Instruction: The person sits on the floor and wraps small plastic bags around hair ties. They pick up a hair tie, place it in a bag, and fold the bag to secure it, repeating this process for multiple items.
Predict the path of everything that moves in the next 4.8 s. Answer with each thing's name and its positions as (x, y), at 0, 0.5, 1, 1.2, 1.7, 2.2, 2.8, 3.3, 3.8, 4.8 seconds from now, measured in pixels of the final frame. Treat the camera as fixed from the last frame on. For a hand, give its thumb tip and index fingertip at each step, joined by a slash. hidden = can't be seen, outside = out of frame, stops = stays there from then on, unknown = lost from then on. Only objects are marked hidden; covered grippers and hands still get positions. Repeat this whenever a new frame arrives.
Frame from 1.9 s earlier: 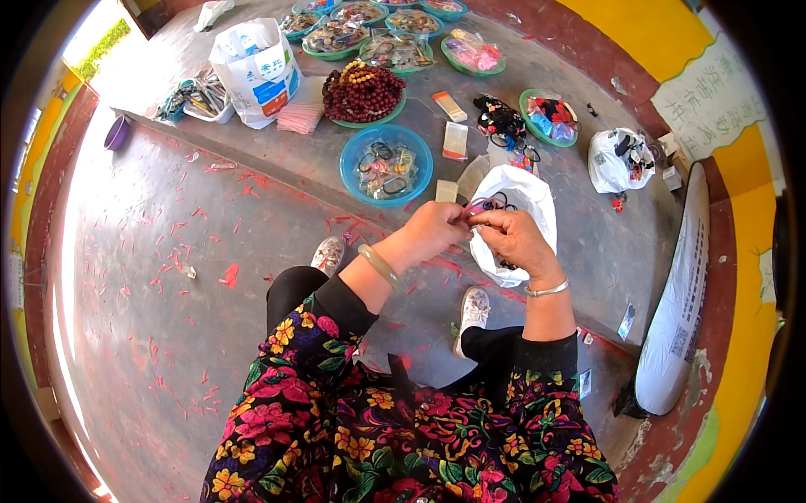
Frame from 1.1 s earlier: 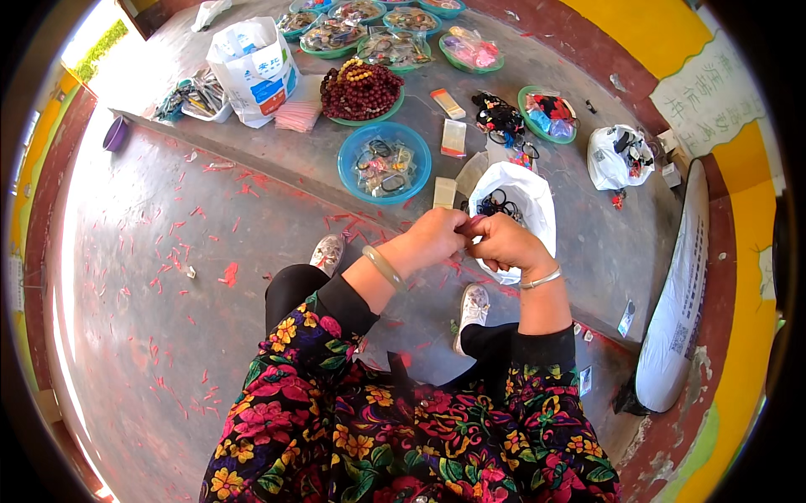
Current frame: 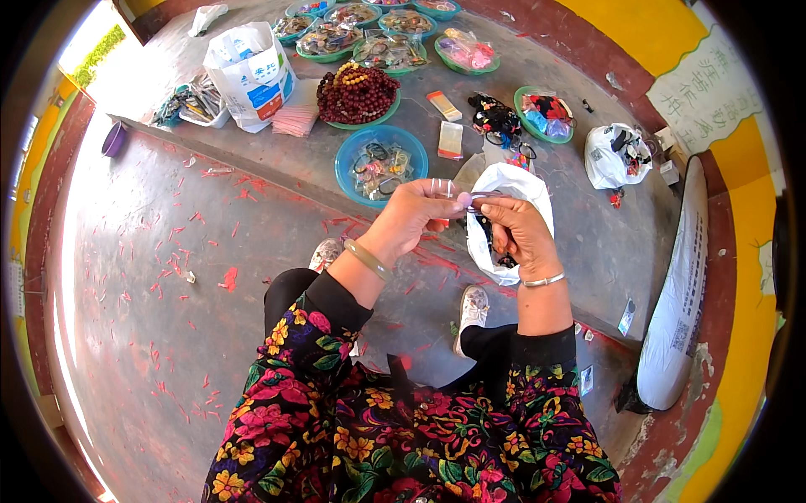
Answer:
hair tie with purple bead: (469, 200) (461, 200) (462, 212) (460, 213) (457, 222) (467, 205) (462, 212) (459, 211) (463, 204) (462, 202)
small clear plastic bag: (451, 192) (456, 197) (471, 211) (470, 212) (465, 220) (471, 187) (467, 197) (462, 197) (462, 197) (469, 184)
red adhesive backing strip: hidden hidden hidden hidden hidden (479, 165) (473, 176) (463, 173) (461, 173) (483, 160)
left hand: (459, 200)/(463, 196) (463, 206)/(464, 200) (465, 221)/(466, 213) (465, 221)/(465, 212) (457, 236)/(453, 228) (466, 209)/(466, 208) (461, 201)/(466, 198) (455, 194)/(458, 194) stops
right hand: (486, 207)/(475, 205) (484, 215)/(465, 205) (483, 224)/(465, 219) (481, 224)/(464, 219) (469, 227)/(460, 229) (490, 195)/(487, 188) (478, 200)/(473, 202) (475, 203)/(471, 204) (476, 202)/(472, 201) (487, 191)/(485, 197)

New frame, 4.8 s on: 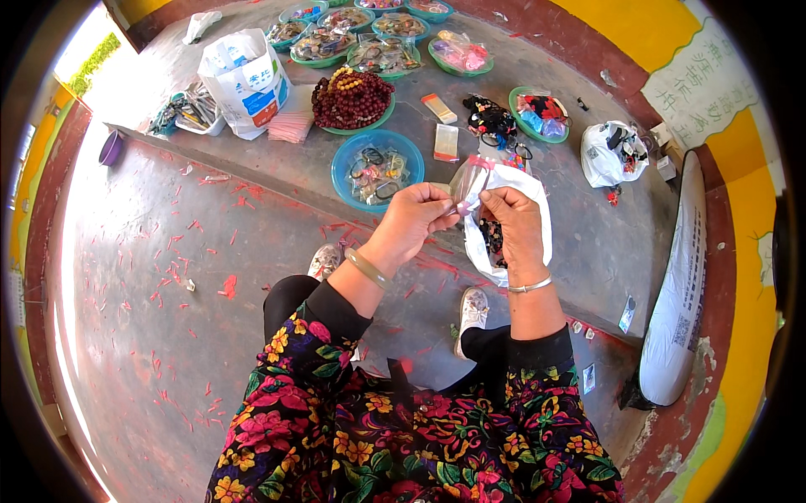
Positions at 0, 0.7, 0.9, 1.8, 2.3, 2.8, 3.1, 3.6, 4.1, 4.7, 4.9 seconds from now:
small clear plastic bag: (466, 187) (455, 195) (456, 199) (461, 210) (464, 213) (458, 214) (462, 210) (457, 208) (462, 212) stops
red adhesive backing strip: (480, 162) (455, 173) (456, 175) (461, 192) (468, 207) (463, 197) (466, 195) (457, 191) (463, 197) (465, 189) (464, 188)
left hand: (448, 197)/(453, 199) (448, 192)/(458, 189) (449, 192)/(461, 190) (461, 208)/(469, 193) (462, 217)/(472, 206) (459, 205)/(471, 197) (458, 201)/(469, 195) (453, 196)/(465, 192) (457, 203)/(467, 199) (452, 195)/(461, 194) (450, 194)/(456, 191)
right hand: (484, 194)/(483, 199) (470, 203)/(468, 207) (472, 201)/(470, 202) (470, 214)/(473, 198) (458, 224)/(464, 217) (459, 211)/(467, 205) (483, 195)/(489, 184) (481, 209)/(477, 197) (474, 213)/(477, 198) (478, 200)/(477, 197) (478, 199)/(477, 195)

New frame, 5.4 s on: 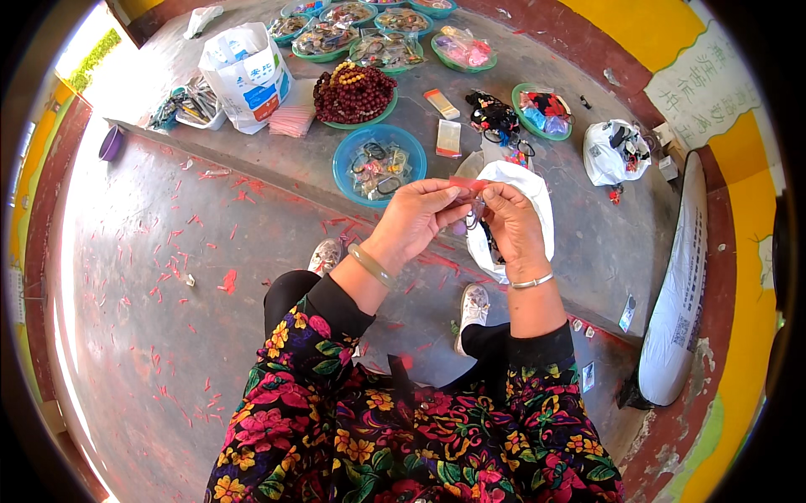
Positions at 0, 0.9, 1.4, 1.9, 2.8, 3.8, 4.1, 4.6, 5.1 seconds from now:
hair tie with purple bead: (467, 219) hidden hidden hidden hidden (458, 215) (433, 205) (407, 185) (418, 185)
small clear plastic bag: (467, 211) (457, 219) (459, 226) (459, 225) (460, 225) (456, 211) (434, 200) (411, 172) (420, 178)
red adhesive backing strip: (469, 184) (460, 191) hidden hidden hidden (471, 197) (480, 188) (449, 222) hidden
left hand: (451, 188)/(463, 188) (457, 199)/(467, 198) (455, 210)/(463, 202) (451, 212)/(460, 207) (460, 208)/(462, 206) (452, 198)/(456, 197) (421, 173)/(434, 176) (393, 149)/(407, 151) (403, 150)/(416, 154)
right hand: (488, 190)/(483, 188) (467, 200)/(468, 193) (466, 204)/(469, 208) (464, 207)/(468, 210) (471, 206)/(473, 204) (480, 200)/(482, 198) (497, 191)/(494, 192) (454, 227)/(454, 221) (438, 259)/(427, 233)

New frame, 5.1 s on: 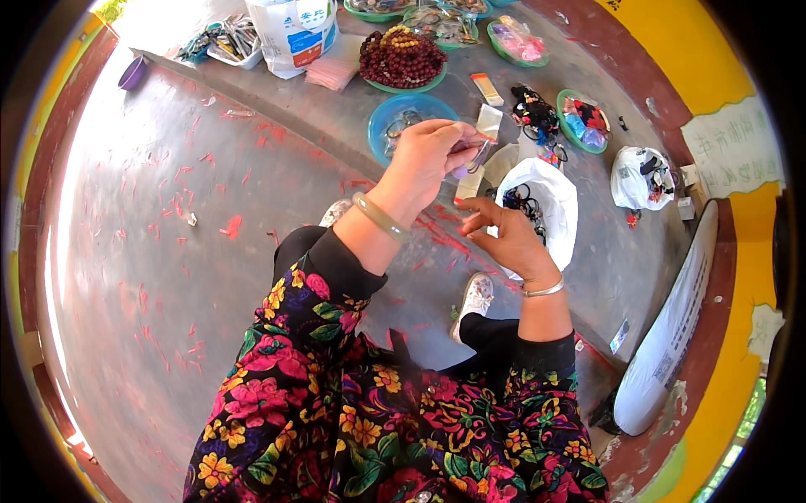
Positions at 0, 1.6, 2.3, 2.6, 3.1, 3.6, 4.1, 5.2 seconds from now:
hair tie with purple bead: (469, 162) (472, 177) (481, 183) (480, 185) (472, 172) (466, 165) (483, 187) (497, 210)
small clear plastic bag: (472, 156) (476, 171) (484, 177) (483, 179) (476, 164) (471, 156) (488, 181) (499, 202)
left hand: (462, 124)/(472, 131) (468, 138)/(479, 145) (475, 146)/(488, 152) (476, 148)/(489, 153) (463, 132)/(475, 137) (454, 125)/(470, 130) (475, 149)/(487, 154) (497, 179)/(502, 181)
right hand: (470, 242)/(463, 214) (517, 195)/(504, 199) (551, 179)/(535, 178) (565, 185)/(549, 184) (527, 192)/(508, 208) (471, 219)/(467, 215) (512, 183)/(507, 173) (513, 191)/(512, 182)

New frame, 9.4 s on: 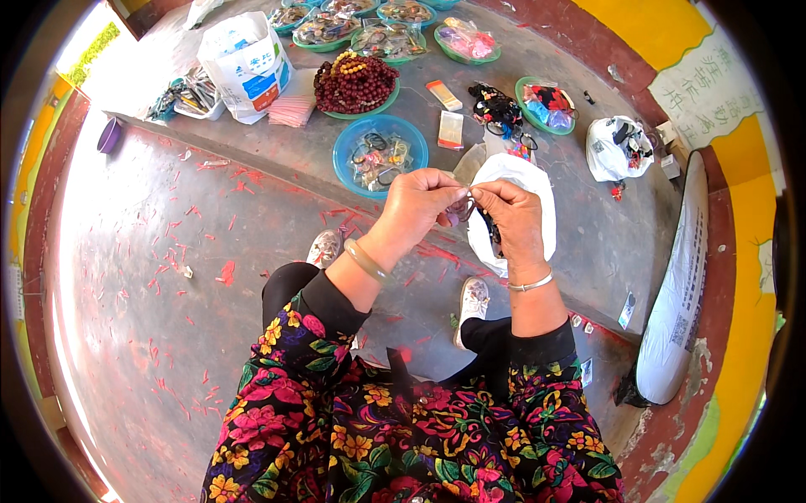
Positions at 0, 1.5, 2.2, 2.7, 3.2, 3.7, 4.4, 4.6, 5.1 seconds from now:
hair tie with purple bead: (457, 213) (451, 224) (461, 217) (449, 256) (415, 205) hidden hidden hidden hidden
small clear plastic bag: (460, 207) (451, 216) (463, 209) (448, 254) (414, 204) hidden hidden hidden hidden
stack of red-edged plastic bags: hidden (439, 184) (439, 184) (439, 184) (439, 184) (439, 184) (439, 184) (428, 182) (433, 165)
left hand: (460, 189)/(461, 192) (459, 198)/(458, 199) (462, 202)/(462, 207) (448, 236)/(440, 227) (345, 125)/(358, 129) (339, 127)/(351, 129) (344, 137)/(360, 139) (344, 136)/(361, 141) (366, 142)/(383, 147)
right hand: (477, 192)/(473, 194) (468, 199)/(465, 197) (483, 191)/(480, 190) (471, 248)/(470, 247) (438, 200)/(436, 200) (464, 170)/(461, 172) (435, 210)/(452, 210) (436, 209)/(454, 208) (454, 180)/(456, 180)

